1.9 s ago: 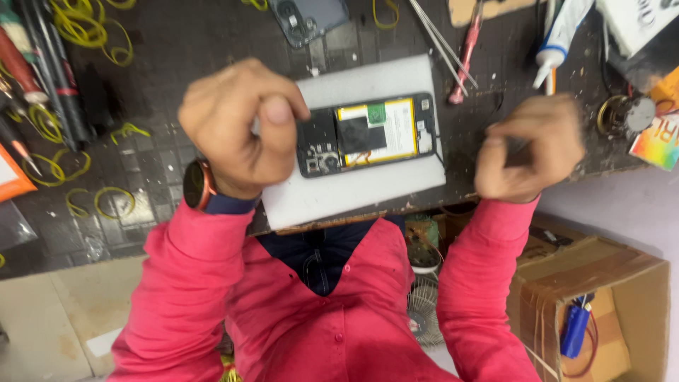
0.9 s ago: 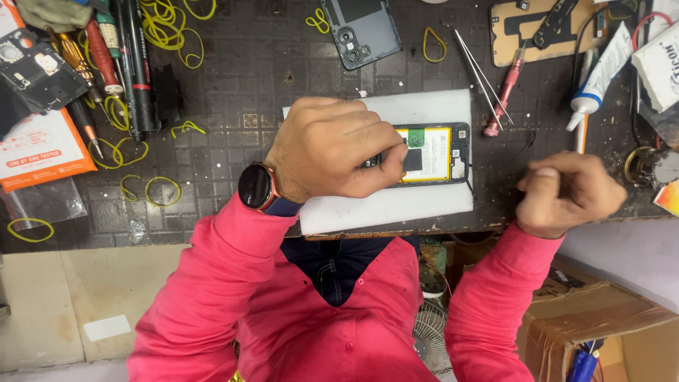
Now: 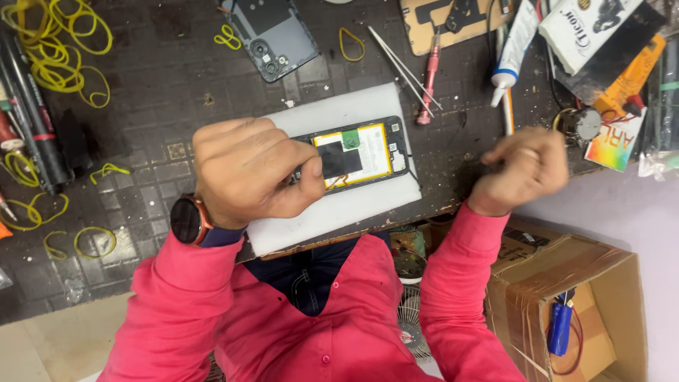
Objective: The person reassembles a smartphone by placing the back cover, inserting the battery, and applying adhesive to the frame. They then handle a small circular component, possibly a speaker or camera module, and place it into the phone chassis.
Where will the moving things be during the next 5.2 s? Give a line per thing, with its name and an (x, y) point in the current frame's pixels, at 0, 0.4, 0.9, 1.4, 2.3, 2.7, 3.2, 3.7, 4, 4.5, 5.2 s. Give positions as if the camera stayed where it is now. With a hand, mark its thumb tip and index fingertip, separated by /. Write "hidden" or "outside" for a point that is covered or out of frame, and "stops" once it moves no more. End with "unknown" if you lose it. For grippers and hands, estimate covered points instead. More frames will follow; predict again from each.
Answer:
round brass-rimmed speaker magnet: (578, 124) (580, 116) (593, 126) (294, 93) (292, 131) (276, 141) (291, 130) (229, 105) (236, 112) (268, 124) (261, 120)
left hand: (316, 153)/(301, 162) (316, 153)/(303, 159) (296, 126)/(286, 139) (286, 169)/(276, 53) (289, 108)/(318, 111) (259, 109)/(311, 121) (282, 100)/(305, 102) (184, 80)/(250, 82) (193, 81)/(263, 90) (237, 96)/(301, 110) (239, 94)/(290, 97)
right hand: (531, 141)/(512, 148) (562, 122)/(611, 102) (566, 130)/(621, 113) (295, 119)/(329, 58) (324, 153)/(335, 114) (342, 146)/(353, 116) (328, 128)/(342, 119) (342, 71)/(335, 66) (358, 46)/(346, 46) (327, 126)/(336, 107) (316, 152)/(331, 130)

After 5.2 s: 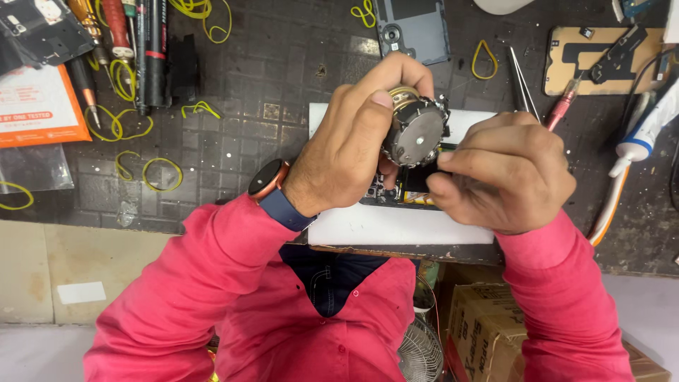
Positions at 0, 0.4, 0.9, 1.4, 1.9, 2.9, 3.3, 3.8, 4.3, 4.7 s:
round brass-rimmed speaker magnet: (414, 127) (430, 127) (430, 125) (401, 94) (404, 96) (416, 105) (406, 101) (409, 135) (421, 147) (423, 150)
left hand: (387, 85)/(425, 102) (412, 97)/(423, 98) (410, 91)/(417, 91) (360, 61)/(411, 67) (362, 62)/(409, 65) (376, 83)/(409, 74) (367, 70)/(409, 67) (384, 106)/(411, 102) (414, 134)/(423, 121) (411, 136)/(423, 122)
right hand: (422, 167)/(451, 153) (412, 163)/(442, 151) (485, 158)/(500, 137) (455, 86)/(466, 78) (455, 119)/(478, 105) (453, 126)/(479, 124) (481, 83)/(489, 79) (470, 92)/(468, 86) (423, 160)/(447, 136) (437, 159)/(462, 135)

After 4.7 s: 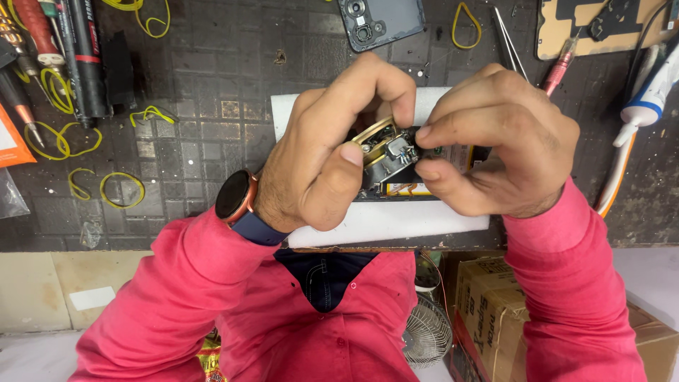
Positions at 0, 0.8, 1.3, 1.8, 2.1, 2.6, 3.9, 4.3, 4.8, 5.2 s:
round brass-rimmed speaker magnet: (386, 154) (388, 145) (389, 138) (392, 138) (388, 132) (386, 132) (386, 131) (382, 127) (376, 116) (370, 112)
left hand: (360, 148)/(389, 115) (370, 140)/(385, 104) (381, 133)/(385, 91) (376, 130)/(381, 90) (368, 124)/(376, 89) (369, 121)/(376, 91) (371, 126)/(375, 94) (367, 120)/(371, 87) (342, 111)/(356, 73) (336, 105)/(351, 69)
right hand: (412, 153)/(436, 126) (404, 144)/(434, 118) (406, 130)/(429, 116) (417, 124)/(441, 109) (434, 120)/(457, 100) (415, 121)/(430, 107) (412, 121)/(430, 113) (417, 109)/(435, 106) (460, 64)/(467, 65) (451, 60)/(450, 58)

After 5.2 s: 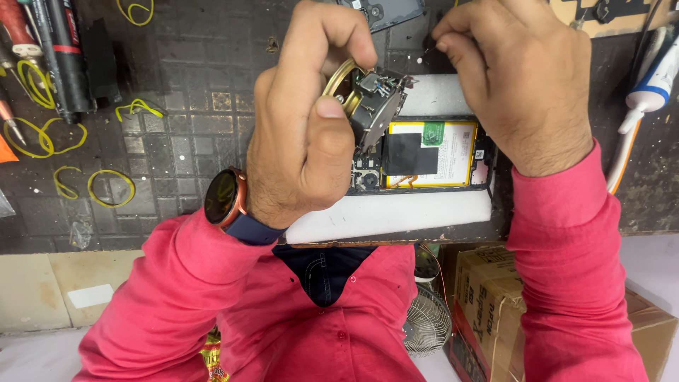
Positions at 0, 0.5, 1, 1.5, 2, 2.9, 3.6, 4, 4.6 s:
round brass-rimmed speaker magnet: (369, 103) (369, 104) (371, 106) (371, 104) (373, 102) (368, 98) (382, 119) stops
left hand: (333, 97)/(349, 56) (329, 100)/(348, 56) (330, 104)/(349, 58) (335, 100)/(350, 58) (340, 96)/(351, 57) (329, 100)/(346, 50) (373, 119)/(371, 75) (373, 128)/(374, 85) (377, 128)/(376, 82)
right hand: (455, 44)/(454, 41) (467, 38)/(458, 35) (478, 66)/(485, 70) (447, 82)/(459, 68) (446, 74)/(461, 67) (447, 78)/(459, 79) (430, 113)/(449, 109) (407, 119)/(413, 115) (399, 140)/(401, 134)

